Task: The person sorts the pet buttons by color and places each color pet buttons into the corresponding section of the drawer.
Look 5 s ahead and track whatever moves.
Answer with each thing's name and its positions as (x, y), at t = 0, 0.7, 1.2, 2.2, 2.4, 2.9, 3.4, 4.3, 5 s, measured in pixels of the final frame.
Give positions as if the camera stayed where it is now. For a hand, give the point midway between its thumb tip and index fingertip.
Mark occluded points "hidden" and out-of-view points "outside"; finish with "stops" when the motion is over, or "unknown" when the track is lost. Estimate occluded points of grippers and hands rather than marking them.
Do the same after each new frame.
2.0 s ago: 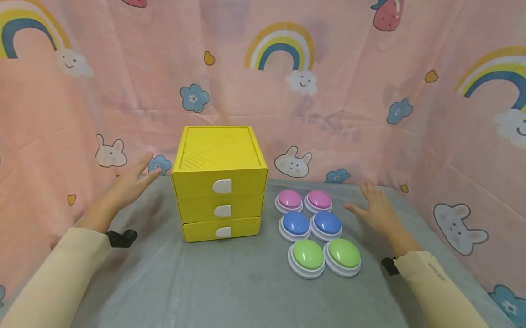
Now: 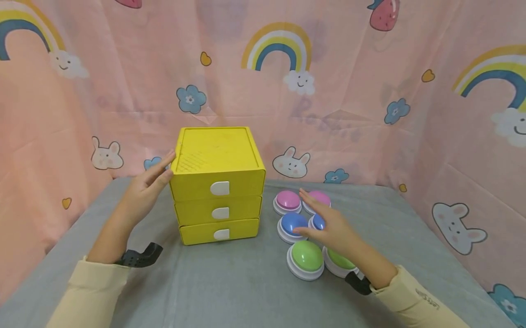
yellow top drawer with white handle: (218, 186) (218, 186) (218, 186) (218, 186) (218, 185) (218, 186) (218, 187) (218, 199) (219, 212)
right hand: (302, 209) (280, 214) (252, 208) (233, 190) (231, 189) (231, 188) (231, 190) (232, 209) (233, 228)

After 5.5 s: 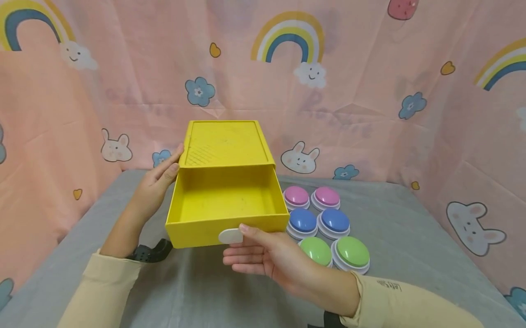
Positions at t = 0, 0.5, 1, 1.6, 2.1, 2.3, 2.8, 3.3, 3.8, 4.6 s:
pink pet button: (296, 198) (296, 198) (296, 198) (296, 198) (296, 198) (296, 198) (296, 198) (295, 197) (298, 188) (300, 173)
right hand: (241, 232) (242, 240) (251, 271) (301, 227) (301, 191) (302, 185) (303, 187) (301, 193) (305, 184) (308, 168)

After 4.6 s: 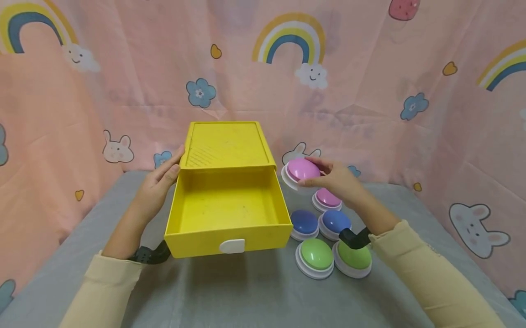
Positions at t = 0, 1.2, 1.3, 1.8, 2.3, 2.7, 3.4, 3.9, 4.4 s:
pink pet button: (301, 174) (286, 164) (281, 166) (249, 182) (220, 195) (216, 203) (208, 210) stops
right hand: (309, 169) (294, 156) (288, 158) (257, 173) (227, 186) (222, 194) (215, 204) (216, 207) (219, 201)

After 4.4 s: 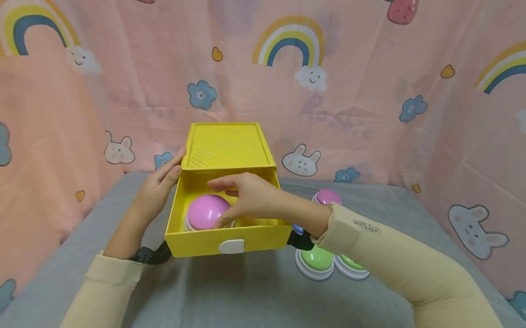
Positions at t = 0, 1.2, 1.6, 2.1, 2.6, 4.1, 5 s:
pink pet button: (328, 199) (328, 199) (328, 199) (328, 199) (328, 199) (328, 188) (309, 174)
right hand: (220, 201) (320, 157) (336, 166) (341, 181) (339, 188) (337, 181) (322, 169)

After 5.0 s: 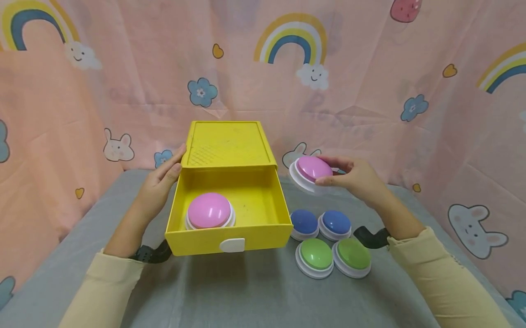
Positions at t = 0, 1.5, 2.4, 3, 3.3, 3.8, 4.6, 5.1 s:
pink pet button: (311, 174) (263, 178) (254, 192) stops
right hand: (323, 168) (275, 170) (261, 186) (257, 189) (256, 190) (256, 193) (264, 185) (269, 232)

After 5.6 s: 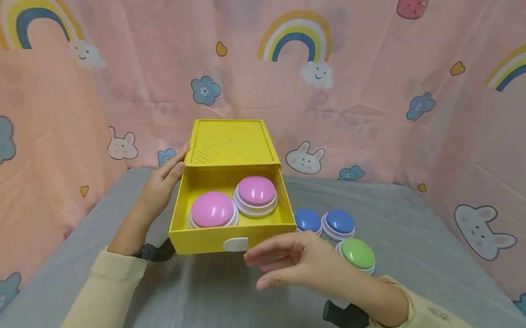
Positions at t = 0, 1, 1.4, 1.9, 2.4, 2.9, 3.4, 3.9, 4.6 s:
yellow top drawer with white handle: (233, 215) (233, 215) (233, 214) (233, 215) (233, 214) (232, 210) (232, 206) (232, 203) (232, 200)
right hand: (260, 268) (248, 260) (247, 249) (247, 243) (246, 238) (245, 231) (243, 224) (243, 219) (244, 212)

